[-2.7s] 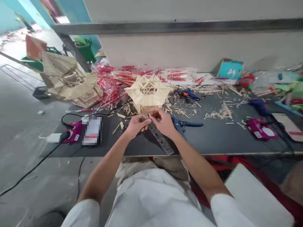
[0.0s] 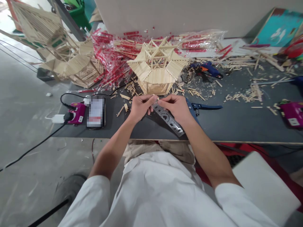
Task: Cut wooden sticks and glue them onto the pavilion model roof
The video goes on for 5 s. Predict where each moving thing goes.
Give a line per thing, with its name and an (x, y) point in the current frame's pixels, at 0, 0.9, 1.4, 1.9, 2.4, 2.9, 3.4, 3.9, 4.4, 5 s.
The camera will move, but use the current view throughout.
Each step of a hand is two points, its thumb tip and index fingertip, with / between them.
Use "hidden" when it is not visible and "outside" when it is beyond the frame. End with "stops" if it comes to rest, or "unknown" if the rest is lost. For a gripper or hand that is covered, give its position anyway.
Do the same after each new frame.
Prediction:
left hand: (157, 97)/(157, 103) (158, 97)/(157, 104) (156, 96)/(155, 103) (154, 93)/(153, 100) (155, 94)/(153, 101) (154, 94)/(153, 101) (154, 94)/(153, 101) (155, 94)/(153, 100) (155, 105)/(159, 103) (152, 105)/(158, 103)
right hand: (157, 102)/(161, 104) (157, 102)/(161, 104) (160, 100)/(161, 105) (160, 104)/(161, 105) (160, 105)/(162, 104) (160, 104)/(162, 105) (160, 104)/(162, 105) (161, 104)/(163, 105) (162, 107)/(164, 107) (161, 107)/(163, 107)

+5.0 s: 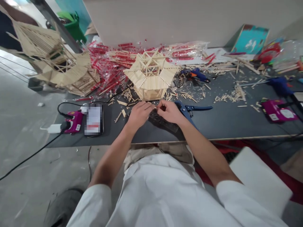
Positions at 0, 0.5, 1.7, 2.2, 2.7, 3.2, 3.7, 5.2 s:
blue-handled cutter: (189, 112) (189, 112) (188, 116) (169, 113) (166, 112) stops
right hand: (158, 110)/(160, 110) (159, 110)/(161, 110) (190, 121)/(191, 112) (170, 116)/(168, 119) (169, 117)/(166, 120) stops

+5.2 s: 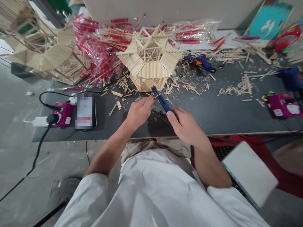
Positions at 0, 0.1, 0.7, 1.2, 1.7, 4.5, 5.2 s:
short wooden stick: (155, 97) (155, 97) (155, 97) (154, 97) (154, 97) hidden outside
blue-handled cutter: (165, 105) (165, 105) (165, 105) (164, 106) (164, 105) (191, 92) (191, 92)
blue hot glue gun: (203, 63) (203, 63) (203, 63) (203, 63) (203, 63) hidden outside
left hand: (154, 101)/(154, 98) (153, 102)/(154, 98) (153, 101)/(154, 99) (153, 101)/(152, 101) (152, 101)/(152, 99) (128, 13)/(135, 6) outside
right hand: (168, 112)/(165, 115) (168, 112)/(165, 116) (168, 112)/(166, 116) (168, 111)/(166, 117) (165, 112)/(169, 121) unknown

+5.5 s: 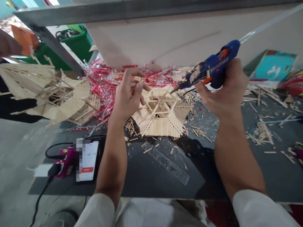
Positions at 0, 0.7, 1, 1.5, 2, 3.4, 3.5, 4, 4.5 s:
short wooden stick: (139, 81) (139, 82) (139, 82) (138, 83) (137, 83) (142, 83) (142, 84) (143, 84) (147, 85)
blue hot glue gun: (214, 67) (210, 69) (210, 69) (206, 72) (205, 72) (195, 78) (195, 78) (197, 79) (201, 81)
left hand: (143, 83)/(144, 75) (144, 85)/(145, 76) (142, 85)/(144, 74) (141, 86)/(145, 76) (141, 86)/(144, 76) (146, 87)/(148, 78) (146, 88)/(148, 78) (147, 89)/(149, 80) (148, 90)/(151, 87)
right hand: (197, 84)/(214, 76) (195, 86)/(214, 79) (194, 87)/(212, 79) (192, 88)/(206, 78) (192, 90)/(208, 80) (191, 88)/(195, 78) (191, 88)/(195, 78) (194, 89)/(197, 81) (196, 92)/(201, 84)

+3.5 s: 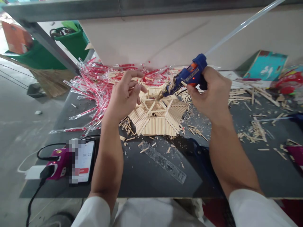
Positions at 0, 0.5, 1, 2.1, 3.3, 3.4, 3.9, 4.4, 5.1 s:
short wooden stick: (138, 82) (139, 82) (142, 83) (144, 86) (145, 85) (145, 84) (156, 92) (165, 99) (166, 106)
blue hot glue gun: (190, 76) (192, 78) (196, 80) (198, 83) (192, 77) (193, 76) (224, 82) (222, 120) (222, 120)
left hand: (142, 86)/(144, 76) (142, 87)/(145, 78) (144, 88)/(147, 85) (145, 90)/(147, 88) (145, 87)/(147, 87) (145, 86)/(147, 87) (149, 94)/(156, 93) (156, 99)/(160, 100) (161, 104)/(170, 104)
right hand: (187, 86)/(191, 76) (190, 88)/(193, 80) (192, 90)/(196, 82) (197, 92)/(200, 85) (189, 90)/(196, 78) (189, 90)/(197, 78) (220, 96)/(227, 86) (212, 102)/(217, 99) (171, 115)/(173, 122)

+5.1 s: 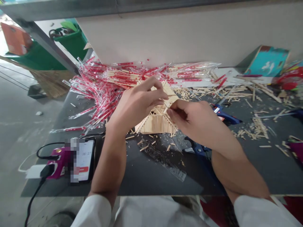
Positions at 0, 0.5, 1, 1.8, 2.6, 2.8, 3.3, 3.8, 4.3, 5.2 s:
wooden stick pavilion model: (158, 110) (158, 110) (158, 110) (158, 110) (158, 110) (158, 110) (158, 110) (158, 110) (158, 110) (155, 104)
left hand: (159, 100)/(168, 100) (153, 96)/(156, 97) (155, 98)/(160, 99) (156, 101)/(157, 97) (155, 103)/(162, 103) (156, 103)/(161, 106) (155, 104)/(161, 106) (154, 105)/(161, 107) (153, 105)/(162, 103) (165, 128)/(164, 116)
right hand: (170, 111)/(172, 119) (168, 111)/(173, 121) (168, 112)/(174, 121) (170, 110)/(177, 120) (169, 111)/(175, 120) (169, 110)/(174, 120) (169, 112)/(173, 114) (172, 112)/(169, 114) (177, 114)/(169, 107) (174, 121)/(167, 99)

